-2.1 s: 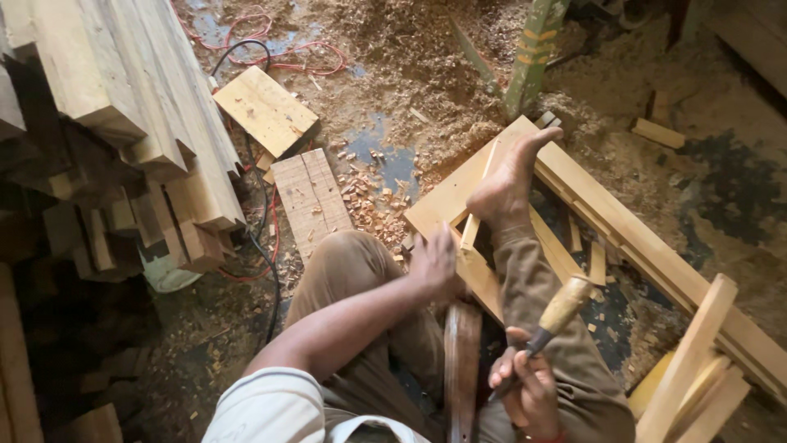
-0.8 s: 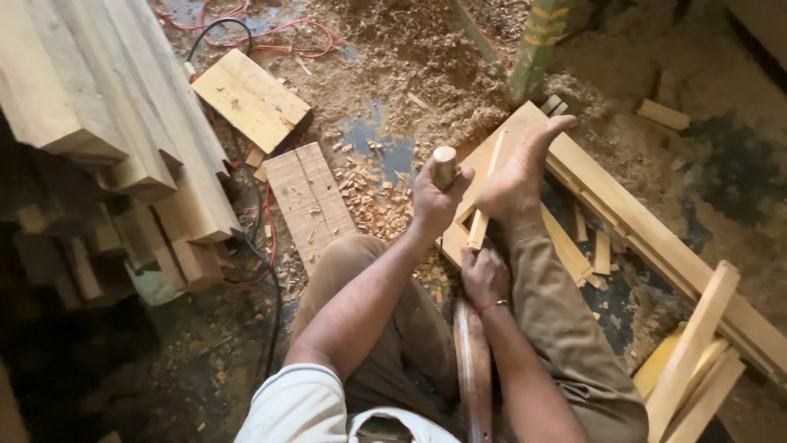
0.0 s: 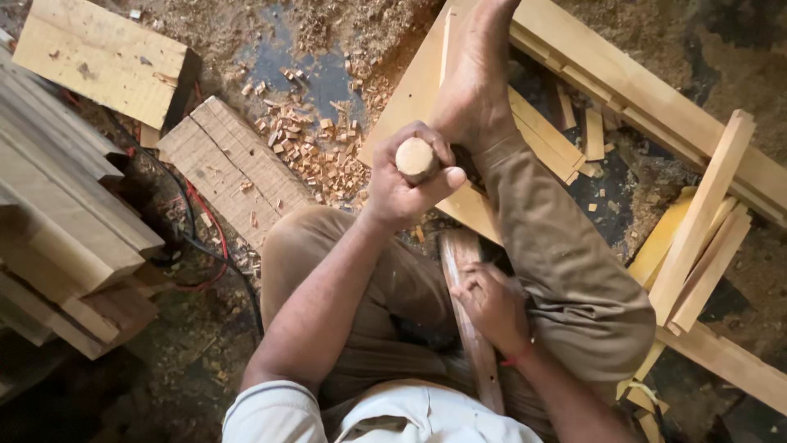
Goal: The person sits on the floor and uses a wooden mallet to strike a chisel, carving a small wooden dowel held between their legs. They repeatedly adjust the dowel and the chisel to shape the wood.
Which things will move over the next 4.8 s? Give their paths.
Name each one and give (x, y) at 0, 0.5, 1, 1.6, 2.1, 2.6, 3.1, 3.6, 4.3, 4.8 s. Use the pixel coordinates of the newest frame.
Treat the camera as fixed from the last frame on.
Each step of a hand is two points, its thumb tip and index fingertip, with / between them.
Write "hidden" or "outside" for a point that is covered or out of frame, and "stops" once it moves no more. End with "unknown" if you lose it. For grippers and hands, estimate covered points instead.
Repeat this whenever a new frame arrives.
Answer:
wooden-handled chisel: (416, 161) (418, 155) (437, 163) (445, 168) (450, 171) (463, 161) (442, 158) (361, 96) (436, 128) (398, 123)
dark wooden mallet: (473, 317) (478, 322) (581, 310) (617, 244) (576, 227) (619, 219) (671, 217) (582, 194) (588, 187) (583, 184)
left hand: (461, 172)/(443, 160) (461, 162)/(445, 158) (480, 159)/(463, 155) (475, 182)/(471, 163) (486, 178)/(489, 160) (494, 173)/(482, 160) (479, 161)/(466, 158) (406, 82)/(388, 84) (473, 132)/(454, 128) (441, 121)/(423, 123)
right hand: (454, 290)/(468, 284) (453, 324)/(479, 265) (561, 350)/(581, 249) (610, 240)/(615, 193) (591, 249)/(631, 192) (603, 257)/(701, 209) (606, 268)/(708, 206) (575, 199)/(556, 190) (599, 177)/(560, 185) (592, 171)/(558, 179)

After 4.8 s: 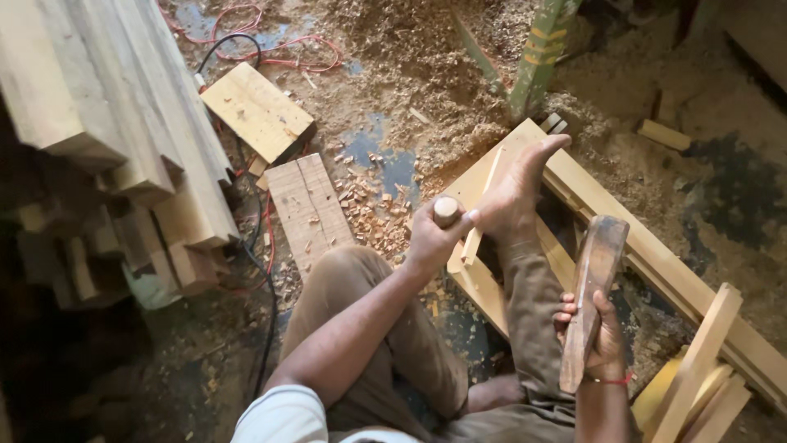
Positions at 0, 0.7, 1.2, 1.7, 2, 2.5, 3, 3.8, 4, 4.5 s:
wooden-handled chisel: (445, 213) (438, 246) (447, 255) (468, 234) (480, 239) (463, 241) (461, 247) (460, 256) (459, 239) (460, 247)
dark wooden mallet: (592, 299) (593, 301) (593, 311) (641, 290) (715, 265) (607, 227) (600, 236) (587, 240) (578, 240) (568, 237)
left hand: (479, 218)/(465, 217) (471, 254)/(460, 250) (480, 265)/(466, 261) (502, 246)/(487, 240) (510, 251)/(497, 243) (496, 256)/(484, 246) (493, 259)/(479, 251) (491, 263)/(479, 256) (491, 250)/(478, 244) (491, 257)/(483, 248)
right hand: (601, 295)/(571, 297) (608, 311)/(576, 314) (605, 317)/(574, 315) (614, 334)/(596, 313) (648, 304)/(667, 297) (622, 310)/(679, 242) (610, 316)/(677, 244) (601, 317)/(661, 245) (597, 318)/(653, 246) (597, 323)/(651, 252)

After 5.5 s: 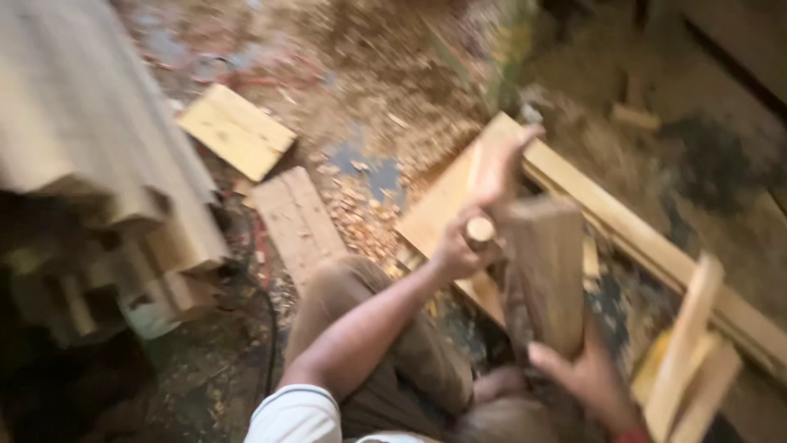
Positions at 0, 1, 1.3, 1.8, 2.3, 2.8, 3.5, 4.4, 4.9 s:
wooden-handled chisel: (478, 233) (488, 228) hidden hidden hidden hidden hidden (547, 268) (539, 293)
dark wooden mallet: (547, 277) (478, 364) stops
small notched pale wooden slat: (476, 175) (476, 175) (476, 175) (476, 175) hidden hidden hidden (465, 173) (472, 198)
left hand: (500, 248)/(494, 236) (507, 244)/(508, 230) (495, 225)/(505, 202) (515, 246)/(524, 214) (414, 256)/(459, 243) (421, 246)/(471, 227) (431, 208)/(469, 210) (470, 252)/(445, 210) (461, 233)/(459, 233)
right hand: (527, 340)/(548, 288) (515, 308)/(481, 226) (412, 234)/(441, 210) (416, 207)/(442, 179) (420, 227)/(457, 216) (407, 217)/(449, 209) (413, 217)/(446, 208) (531, 277)/(521, 266) (522, 324)/(519, 304)

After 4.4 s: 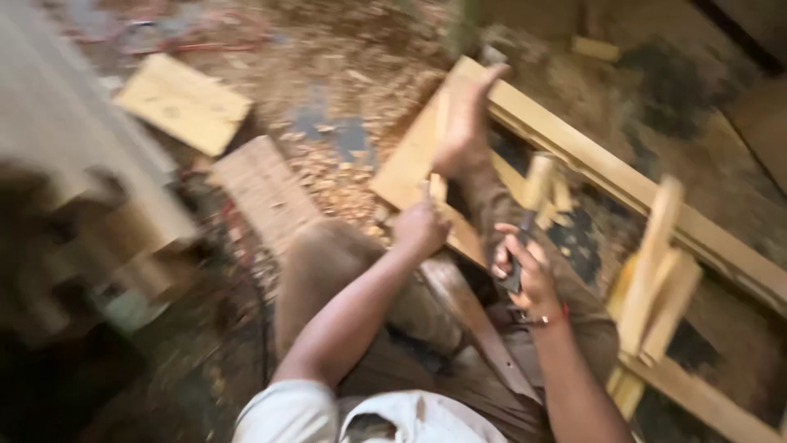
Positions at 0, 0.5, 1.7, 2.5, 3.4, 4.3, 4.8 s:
wooden-handled chisel: (526, 226) (521, 251) (538, 253) (536, 257) (561, 264) (589, 251) (543, 250)
small notched pale wooden slat: (440, 141) (450, 166) (444, 178) (461, 215) (473, 216) (489, 206) (475, 222)
left hand: (452, 220)/(425, 181) (442, 203)/(440, 203) (379, 152)/(379, 151) (399, 164)/(412, 136) (412, 163)/(418, 153) (426, 162)/(423, 155) (401, 151)/(411, 147)
right hand: (512, 237)/(502, 227) (506, 282)/(503, 264) (523, 274)/(517, 260) (521, 283)/(516, 263) (520, 284)/(536, 265) (547, 280)/(561, 262) (507, 279)/(516, 263)

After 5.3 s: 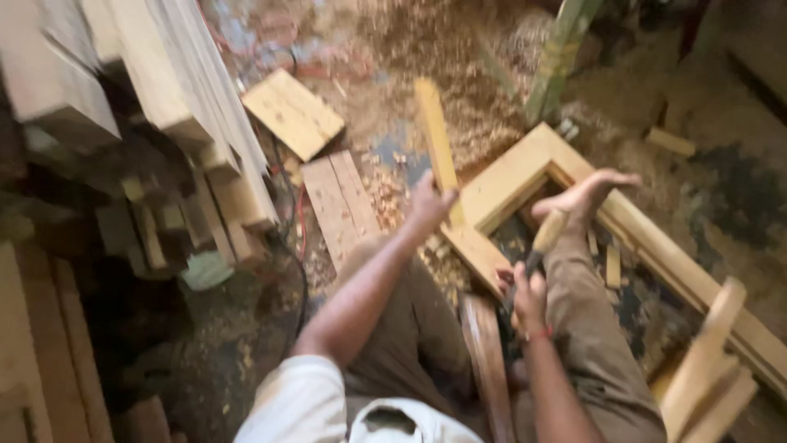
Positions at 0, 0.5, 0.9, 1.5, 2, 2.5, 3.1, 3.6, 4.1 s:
wooden-handled chisel: (535, 256) (491, 220) (552, 265) (564, 286) (569, 291) (602, 310) (573, 293) (597, 292) (543, 237)
small notched pale wooden slat: (438, 150) (434, 167) (490, 189) (485, 192) (496, 189) (489, 199) (487, 205) (484, 230) (488, 220)
left hand: (458, 186)/(449, 175) (443, 193)/(427, 170) (479, 232)/(472, 194) (490, 239)/(473, 213) (494, 229)/(480, 218) (486, 249)/(473, 238) (486, 246)/(472, 236) (490, 235)/(481, 234) (561, 223)/(574, 225)
right hand: (519, 259)/(510, 264) (484, 230)/(466, 238) (543, 274)/(519, 279) (557, 293)/(531, 294) (560, 294)/(544, 295) (590, 320)/(572, 319) (562, 302)/(547, 303) (580, 310)/(559, 305) (527, 275)/(505, 271)

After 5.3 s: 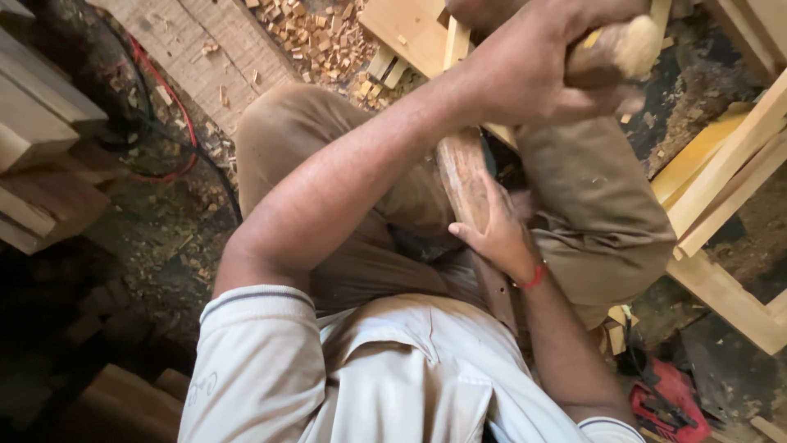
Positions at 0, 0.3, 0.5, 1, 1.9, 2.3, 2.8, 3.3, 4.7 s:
wooden-handled chisel: (603, 59) (600, 55) (595, 74) (574, 25) (559, 72) (564, 78) (569, 80) (564, 70) (558, 53)
dark wooden mallet: (477, 221) (477, 223) (477, 218) (508, 249) outside outside (752, 107) (772, 106) outside
left hand: (630, 105)/(644, 19) (622, 99)/(621, 29) (601, 108)/(623, 54) (600, 67)/(602, 15) (564, 105)/(580, 65) (561, 111)/(581, 72) (568, 115)/(607, 39) (568, 98)/(603, 24) (564, 96)/(585, 43)
right hand: (455, 227)/(486, 168) (454, 231)/(492, 169) (456, 232)/(498, 170) (491, 254)/(511, 200) (726, 189)/outside (668, 184)/outside (656, 205)/outside (661, 213)/outside (686, 150)/outside

